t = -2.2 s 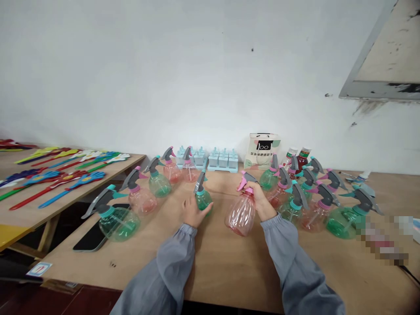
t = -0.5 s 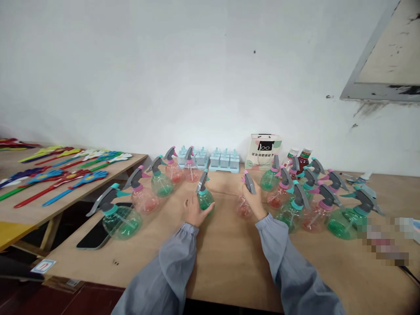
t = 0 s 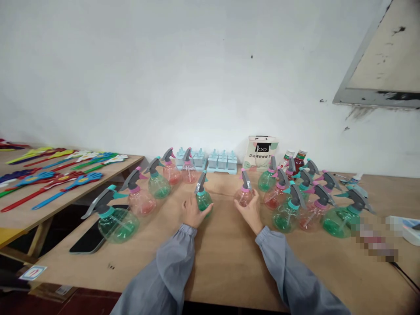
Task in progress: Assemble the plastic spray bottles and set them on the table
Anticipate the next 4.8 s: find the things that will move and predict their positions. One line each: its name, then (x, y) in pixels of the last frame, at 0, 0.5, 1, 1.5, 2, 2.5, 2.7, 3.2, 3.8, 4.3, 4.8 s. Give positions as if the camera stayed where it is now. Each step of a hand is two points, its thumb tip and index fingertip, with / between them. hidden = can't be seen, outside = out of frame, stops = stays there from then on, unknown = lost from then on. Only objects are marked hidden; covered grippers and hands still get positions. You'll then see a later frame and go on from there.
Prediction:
pink spray bottle: (245, 192) (250, 175) stops
green spray bottle: (203, 197) (202, 197) (203, 197) (211, 202) (226, 209) (225, 215) (226, 214) (229, 214) (228, 216) (226, 214) (227, 213)
pink spray bottle: (188, 171) (188, 171) (188, 171) (188, 171) (187, 167) (191, 182) (189, 198) (192, 200) stops
left hand: (209, 203)/(197, 191) (209, 203)/(196, 192) (210, 204)/(197, 191) (218, 212)/(208, 193) (192, 168)/(183, 164) (198, 184)/(188, 181) (198, 202)/(186, 196) (201, 206)/(189, 196) stops
right hand: (235, 198)/(251, 188) (242, 179)/(256, 179) (242, 176)/(257, 178) (214, 198)/(223, 180) (220, 197)/(219, 183) (224, 191)/(216, 189) (224, 190)/(217, 188) (231, 191)/(226, 188) (228, 192)/(223, 191) (231, 191)/(227, 188) (232, 186)/(228, 189)

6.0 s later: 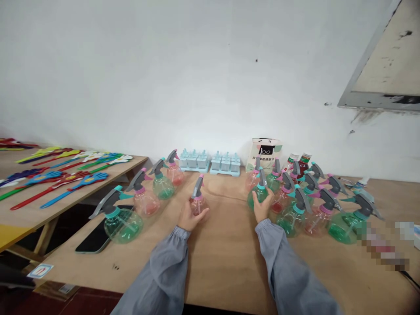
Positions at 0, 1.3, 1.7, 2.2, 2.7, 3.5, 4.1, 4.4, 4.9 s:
pink spray bottle: (198, 201) (230, 216) (228, 218) (226, 219) (230, 221) (228, 220) (226, 219) (227, 216) (262, 218)
green spray bottle: (121, 221) (142, 225) (196, 196) stops
left hand: (206, 208)/(196, 196) (149, 219)/(140, 211) (205, 196)/(193, 187) (205, 202)/(193, 187) stops
right hand: (255, 192)/(267, 188) (234, 188)/(227, 183) (229, 190)/(223, 185) (226, 192)/(221, 188) (232, 193)/(227, 191) (233, 192)/(230, 191) (230, 194)/(227, 193) (234, 192)/(231, 194) (262, 197)/(261, 196)

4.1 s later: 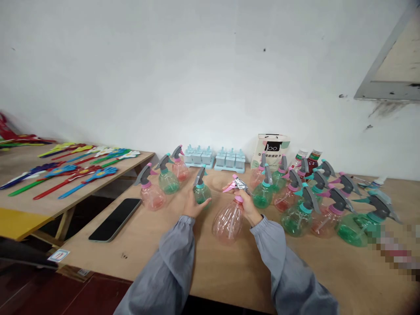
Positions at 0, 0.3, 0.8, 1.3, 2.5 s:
pink spray bottle: (229, 216) (230, 212) (266, 216) (268, 216) (271, 214)
green spray bottle: (201, 192) (202, 192) (202, 191) (202, 191) (222, 205)
left hand: (209, 198)/(198, 183) (209, 198)/(197, 183) (210, 198)/(198, 183) (211, 198)/(198, 183) (169, 190)/(147, 188)
right hand: (233, 191)/(230, 189) (237, 189)/(235, 191) (266, 194)/(266, 194) (262, 199)/(270, 195) (214, 192)/(221, 175)

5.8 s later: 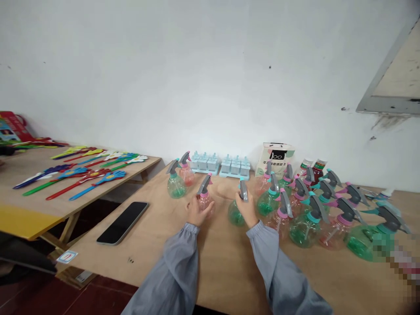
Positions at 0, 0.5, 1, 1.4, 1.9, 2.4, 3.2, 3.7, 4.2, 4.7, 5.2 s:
green spray bottle: (238, 208) (242, 206) (242, 182) (243, 176) (247, 178) stops
pink spray bottle: (205, 199) (205, 201) (205, 199) (205, 199) (205, 200) (209, 202) (225, 211) (227, 209) (233, 218) (226, 217) (224, 217)
green spray bottle: (175, 184) (175, 184) (175, 184) (175, 184) (175, 184) (175, 184) (175, 182) (190, 195) (195, 201) stops
left hand: (211, 202)/(201, 195) (212, 202)/(201, 194) (212, 202)/(202, 194) (213, 202)/(203, 194) (213, 203)/(203, 194) (210, 203)/(206, 196) (181, 181)/(161, 175) (196, 196)/(182, 191) (201, 202)/(190, 194) stops
right hand: (237, 192)/(236, 190) (234, 204)/(247, 194) (239, 186)/(252, 183) (241, 183)/(253, 181) (236, 190)/(238, 184) (238, 192)/(237, 188) (219, 197)/(218, 184) (228, 185)/(227, 180) (231, 191)/(224, 186) (231, 190)/(228, 188) (231, 188)/(228, 185)

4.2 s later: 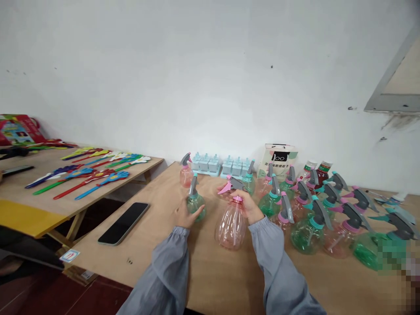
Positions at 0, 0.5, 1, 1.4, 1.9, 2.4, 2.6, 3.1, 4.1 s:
pink spray bottle: (231, 221) (224, 220) (222, 220) (223, 222) (223, 220) (244, 205) (247, 203) stops
green spray bottle: (195, 202) (196, 203) (196, 203) (196, 203) (196, 203) (196, 203) (196, 204) (196, 203) (214, 211)
left hand: (201, 204)/(190, 196) (201, 204)/(191, 195) (202, 204)/(190, 194) (201, 204)/(190, 194) (202, 205)/(190, 194) (202, 204)/(190, 193) (202, 205)/(190, 193) (202, 204)/(191, 195) (215, 218)/(208, 202)
right hand: (230, 194)/(222, 189) (229, 193)/(227, 191) (230, 191)/(226, 187) (228, 193)/(223, 187) (230, 191)/(227, 189) (240, 182)/(242, 176) (242, 183)/(249, 176) (248, 186)/(254, 181) (204, 205)/(220, 182)

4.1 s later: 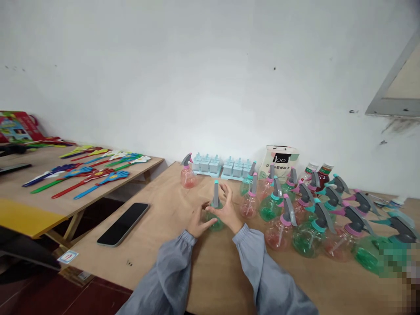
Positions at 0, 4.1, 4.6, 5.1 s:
green spray bottle: (215, 213) (246, 232) stops
pink spray bottle: (188, 175) hidden (190, 205) (195, 215)
right hand: (206, 206)/(221, 183) (242, 207)/(246, 197) (243, 212)/(258, 197) (243, 251)/(259, 230)

